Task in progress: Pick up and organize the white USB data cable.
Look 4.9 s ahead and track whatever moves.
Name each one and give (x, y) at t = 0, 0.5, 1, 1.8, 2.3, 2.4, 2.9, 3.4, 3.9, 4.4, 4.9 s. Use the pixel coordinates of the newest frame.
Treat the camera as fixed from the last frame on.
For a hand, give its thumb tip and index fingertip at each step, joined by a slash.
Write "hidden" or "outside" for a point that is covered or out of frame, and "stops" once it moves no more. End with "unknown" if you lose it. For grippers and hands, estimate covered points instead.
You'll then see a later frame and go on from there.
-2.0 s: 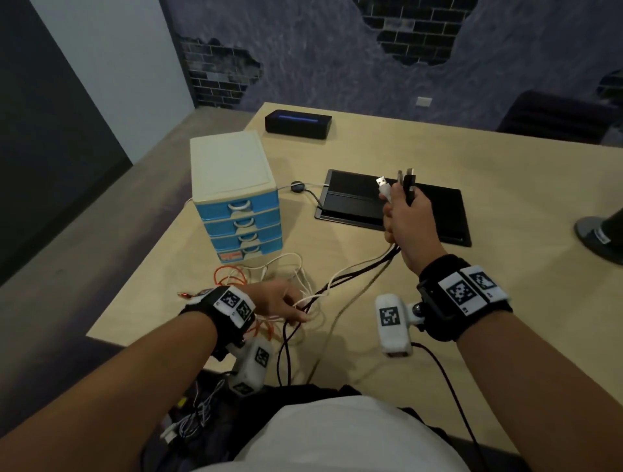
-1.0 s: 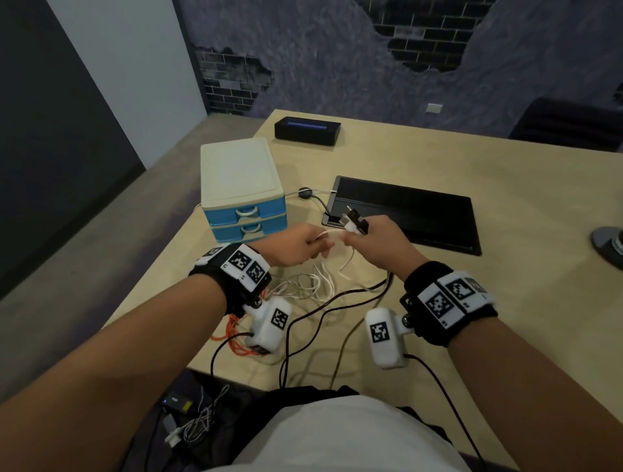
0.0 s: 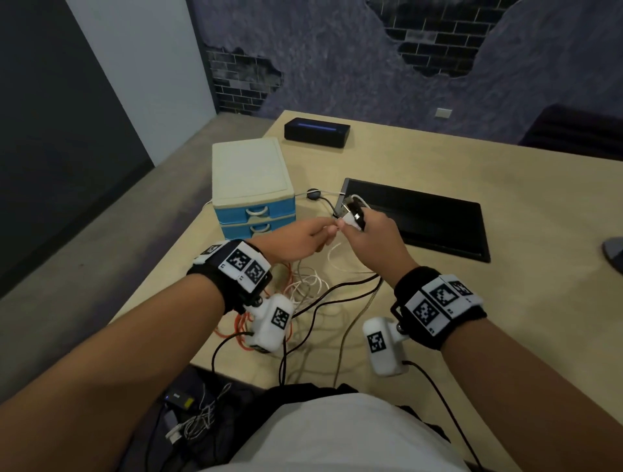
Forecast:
bundle of data cables: (357, 220) (402, 209) (354, 225) (377, 220) (334, 233) (327, 233) (297, 297) (321, 278) (363, 290) (369, 276) (327, 263)
white USB cable: (316, 272) (311, 248) (318, 263) (319, 260) (312, 276) (308, 283) (298, 309) (304, 305) (312, 290) (323, 281) (284, 289)
left hand: (336, 227)/(330, 243) (300, 253)/(291, 264) (340, 234)/(330, 246) (316, 260)/(308, 262) (293, 273)/(284, 287) (271, 308)/(263, 318) (235, 311)/(231, 317) (296, 367)/(302, 376) (292, 329)/(293, 321) (310, 272)/(321, 265) (312, 244)/(311, 229)
right hand: (341, 220)/(346, 230) (387, 201)/(385, 216) (345, 223)/(345, 230) (363, 212)/(361, 234) (318, 229)/(330, 250) (311, 232)/(322, 254) (283, 310)/(307, 321) (306, 286)/(306, 305) (347, 283)/(343, 309) (354, 266)/(343, 273) (308, 244)/(305, 258)

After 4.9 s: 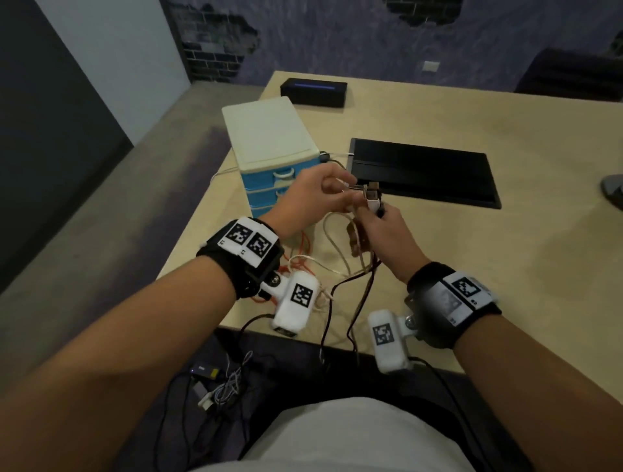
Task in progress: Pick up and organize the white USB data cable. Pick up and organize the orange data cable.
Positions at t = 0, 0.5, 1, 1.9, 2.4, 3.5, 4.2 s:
bundle of data cables: (373, 214) (407, 202) (382, 209) (403, 223) (398, 224) (382, 214) (356, 187)
white USB cable: (333, 243) (353, 232) (351, 264) hidden hidden (333, 293) hidden
orange data cable: (300, 255) (300, 255) (300, 255) (300, 255) (300, 255) (296, 259) (376, 204)
left hand: (359, 195)/(354, 182) (349, 187)/(351, 212) (337, 252)/(336, 268) (373, 296)/(360, 312) (363, 326)/(344, 318) (249, 273)/(245, 253) (346, 162)/(330, 143)
right hand: (353, 197)/(349, 212) (395, 179)/(387, 197) (364, 178)/(357, 199) (400, 155)/(389, 173) (389, 165)/(381, 186) (358, 191)/(357, 212) (338, 145)/(325, 169)

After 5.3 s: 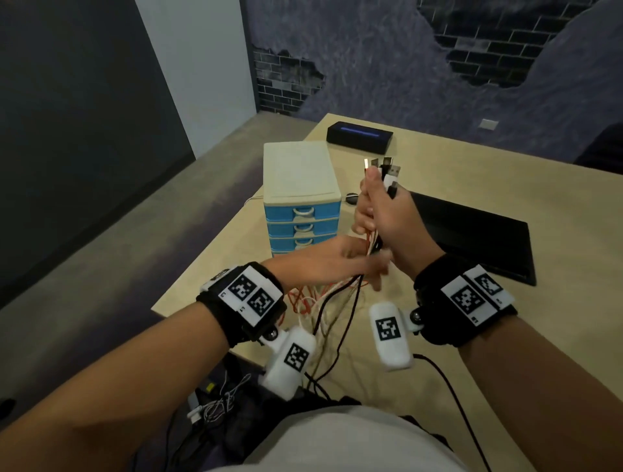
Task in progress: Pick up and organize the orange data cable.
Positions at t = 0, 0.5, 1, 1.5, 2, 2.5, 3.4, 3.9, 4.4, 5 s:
bundle of data cables: (376, 224) (385, 215) (421, 227) (415, 231) (378, 255) (381, 259) (381, 266) (386, 257) (388, 247) (383, 243)
orange data cable: (304, 297) (314, 308) (327, 308) (339, 295) (341, 291) (344, 292) (338, 299) (332, 315) (326, 317) (327, 331)
left hand: (389, 249)/(381, 282) (392, 255)/(370, 278) (367, 242)/(349, 276) (367, 251)/(332, 257) (372, 256)/(361, 264) (382, 255)/(355, 276) (357, 233)/(343, 260) (350, 226)/(339, 262) (365, 238)/(358, 271) (376, 269)/(374, 271)
right hand: (370, 166)/(365, 197) (376, 174)/(368, 200) (440, 162)/(428, 187) (397, 189)/(392, 207) (357, 228)/(352, 242) (352, 240)/(347, 260) (357, 242)/(343, 260) (362, 246)/(356, 257) (376, 210)/(371, 233) (348, 242)/(366, 243)

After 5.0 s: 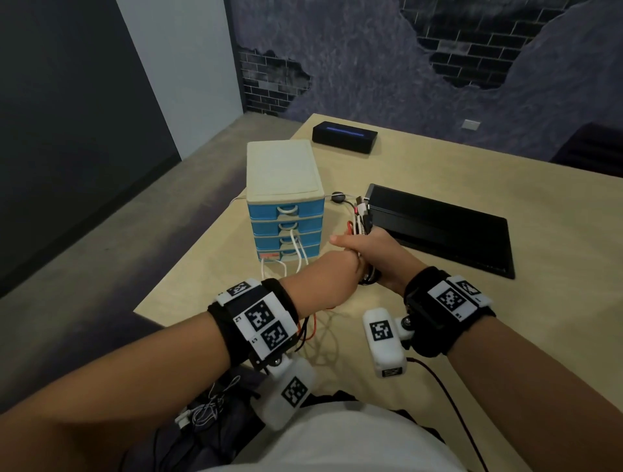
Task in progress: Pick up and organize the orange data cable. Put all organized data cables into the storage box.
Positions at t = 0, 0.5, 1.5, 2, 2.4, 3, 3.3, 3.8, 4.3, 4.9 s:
bundle of data cables: (364, 238) (363, 240) (377, 226) (366, 222) (377, 217) (387, 210) (383, 212) (389, 215) (397, 221) (379, 245)
orange data cable: (310, 326) (307, 311) (302, 310) (307, 301) (304, 307) (319, 300) (318, 297) (316, 302) (318, 316) (311, 306)
left hand: (358, 264)/(356, 266) (374, 280)/(348, 306) (303, 317)/(294, 313) (362, 247)/(358, 273) (370, 240)/(358, 272) (371, 220)/(370, 229) (366, 220)/(370, 238) (377, 224)/(363, 246) (350, 249)/(336, 290) (341, 256)/(326, 266)
right hand: (329, 238)/(347, 239) (357, 197)/(349, 211) (382, 169)/(378, 192) (363, 179)/(361, 200) (377, 181)/(375, 197) (381, 174)/(376, 190) (378, 172)/(369, 187) (388, 169)/(383, 196) (407, 167)/(403, 190) (354, 207)/(355, 223)

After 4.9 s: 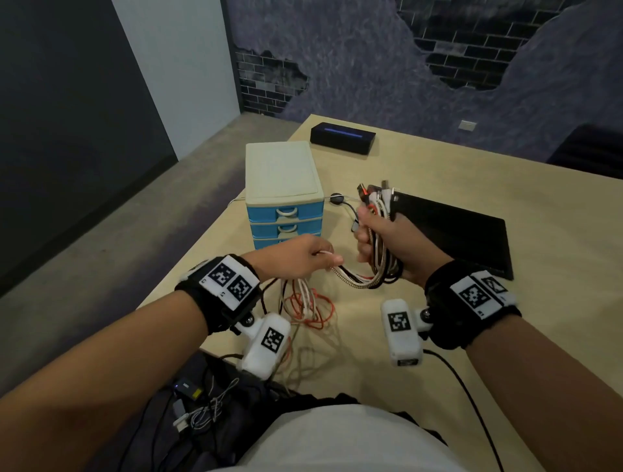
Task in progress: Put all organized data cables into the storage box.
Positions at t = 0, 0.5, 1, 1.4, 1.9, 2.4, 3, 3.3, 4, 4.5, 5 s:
bundle of data cables: (380, 248) (360, 266) (358, 271) (356, 268) (356, 266) (369, 260) (373, 272) (389, 259) (398, 247) (382, 254) (369, 252)
orange data cable: (311, 309) (305, 315) (306, 315) (307, 309) (308, 307) (304, 320) (315, 312) (325, 324) (326, 326) (329, 324) (313, 320)
left hand: (342, 259)/(326, 270) (355, 260)/(338, 226) (347, 267)/(337, 235) (327, 265)/(321, 246) (298, 282)/(295, 282) (291, 308)/(283, 311) (351, 229)/(359, 268) (357, 259)/(348, 275) (338, 244)/(345, 270) (349, 246)/(350, 264) (370, 242)/(359, 245)
right hand: (354, 210)/(356, 226) (326, 242)/(326, 272) (322, 258)/(334, 279) (322, 254)/(330, 264) (327, 253)/(333, 258) (344, 243)/(347, 247) (341, 251)/(349, 261) (359, 240)/(364, 246) (370, 230)/(370, 235) (361, 224)/(356, 243) (370, 200)/(331, 240)

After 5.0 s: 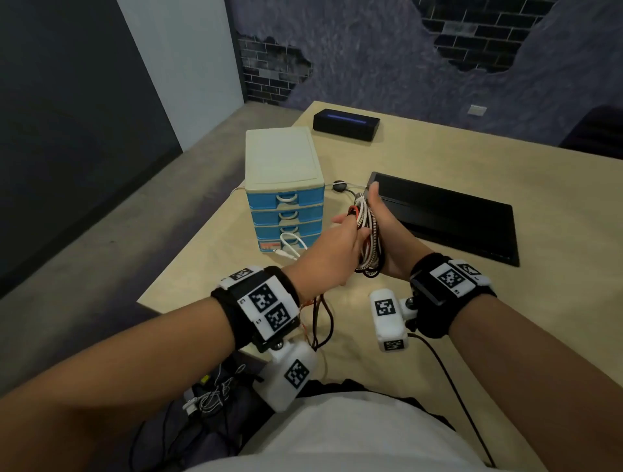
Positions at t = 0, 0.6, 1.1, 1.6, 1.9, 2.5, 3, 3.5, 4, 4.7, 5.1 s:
bundle of data cables: (368, 236) (369, 222) (367, 222) (387, 219) (392, 219) (400, 212) (423, 204) (430, 205) (428, 204) (396, 206) (391, 207)
white USB cable: hidden hidden hidden hidden (333, 248) (327, 234) (335, 241) (321, 255) (320, 265) (301, 219) (323, 301)
orange data cable: (311, 304) (305, 298) (299, 301) (317, 314) (324, 312) (325, 317) (326, 313) (330, 313) (329, 313) (334, 303) (337, 312)
left hand: (368, 226)/(357, 229) (364, 228)/(364, 235) (358, 260)/(352, 282) (348, 274)/(346, 265) (343, 253)/(343, 252) (312, 255)/(307, 251) (315, 246)/(308, 275) (300, 261)/(270, 283) (283, 261)/(269, 297) (337, 198)/(356, 210) (378, 266)/(378, 262)
right hand: (369, 183)/(330, 224) (340, 197)/(344, 215) (354, 186)/(345, 201) (381, 181)/(382, 200) (387, 183)/(385, 203) (393, 174)/(389, 191) (422, 164)/(422, 179) (426, 165)/(426, 181) (421, 165)/(421, 181) (380, 170)/(379, 191) (377, 163)/(379, 186)

